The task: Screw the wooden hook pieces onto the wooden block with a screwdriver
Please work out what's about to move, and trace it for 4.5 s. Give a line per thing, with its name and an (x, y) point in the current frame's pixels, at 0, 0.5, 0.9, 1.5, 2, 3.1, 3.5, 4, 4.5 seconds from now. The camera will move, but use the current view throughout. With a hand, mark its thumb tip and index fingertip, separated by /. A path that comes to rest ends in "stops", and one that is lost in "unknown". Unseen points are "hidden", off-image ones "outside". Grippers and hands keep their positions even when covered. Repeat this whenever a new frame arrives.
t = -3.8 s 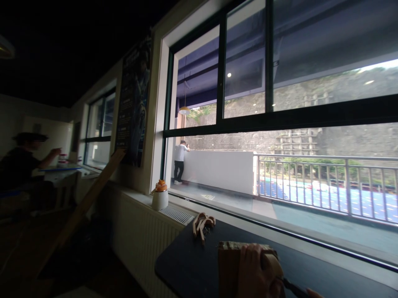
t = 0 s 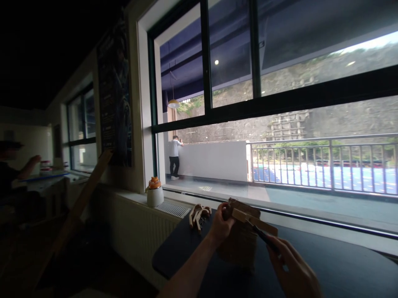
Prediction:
wooden block with hook piece attached: (241, 234) (233, 243) (234, 249) stops
black-handled screwdriver: (267, 240) (275, 250) (276, 266) (278, 260) (278, 259) (273, 259) stops
left hand: (235, 219)/(232, 206) (242, 232)/(248, 223) (252, 244)/(253, 223) (258, 246)/(253, 224) (257, 246)/(253, 224) (255, 252)/(256, 239) (257, 250)/(257, 245) (254, 250)/(256, 238) (252, 250)/(256, 240)
right hand: (271, 249)/(267, 236) (283, 265)/(275, 246) (282, 276)/(275, 261) (281, 265)/(279, 261) (293, 273)/(279, 257) (287, 274)/(273, 257) (279, 266)/(271, 256) (286, 270)/(278, 259) (304, 279)/(275, 259)

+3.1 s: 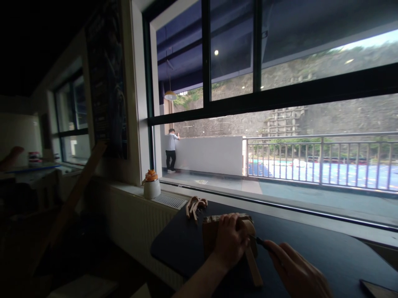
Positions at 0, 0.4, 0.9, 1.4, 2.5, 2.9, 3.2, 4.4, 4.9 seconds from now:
right hand: (276, 258)/(265, 244) (270, 251)/(263, 243) (276, 254)/(270, 245) (292, 262)/(267, 245) (269, 248)/(273, 259) (282, 255)/(264, 253) (265, 245)/(268, 251) (279, 252)/(262, 250) (271, 249)/(266, 251)

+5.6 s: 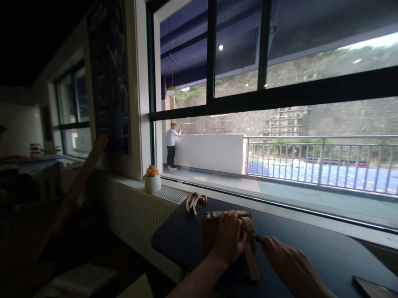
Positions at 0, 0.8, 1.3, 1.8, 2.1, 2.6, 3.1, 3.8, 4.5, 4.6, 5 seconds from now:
right hand: (271, 248)/(261, 246) (270, 247)/(260, 245) (272, 247)/(256, 241) (270, 245)/(265, 247) (266, 243)/(261, 241) (273, 245)/(265, 249) (268, 248)/(261, 239) (266, 245)/(264, 246) (267, 243)/(266, 248) (266, 242)/(267, 248) (279, 252)/(262, 245)

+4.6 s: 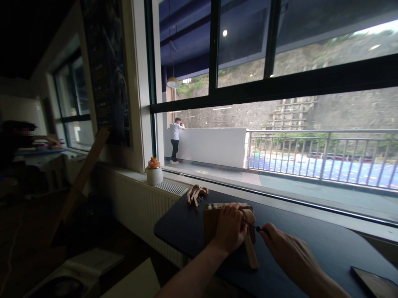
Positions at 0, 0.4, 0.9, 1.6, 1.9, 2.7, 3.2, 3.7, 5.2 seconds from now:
right hand: (266, 233)/(267, 239) (279, 243)/(262, 236) (265, 232)/(266, 238) (265, 234)/(263, 238) (266, 234)/(263, 235) (264, 231)/(263, 234) (276, 239)/(263, 235) (271, 235)/(263, 235) (264, 235)/(259, 232)

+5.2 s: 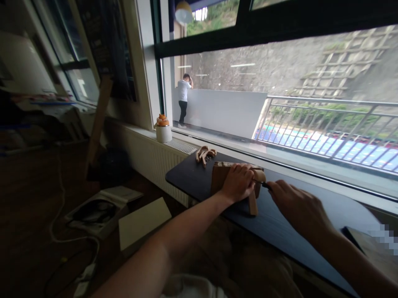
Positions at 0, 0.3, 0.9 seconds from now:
right hand: (275, 192)/(269, 189) (269, 191)/(271, 187) (284, 196)/(272, 194)

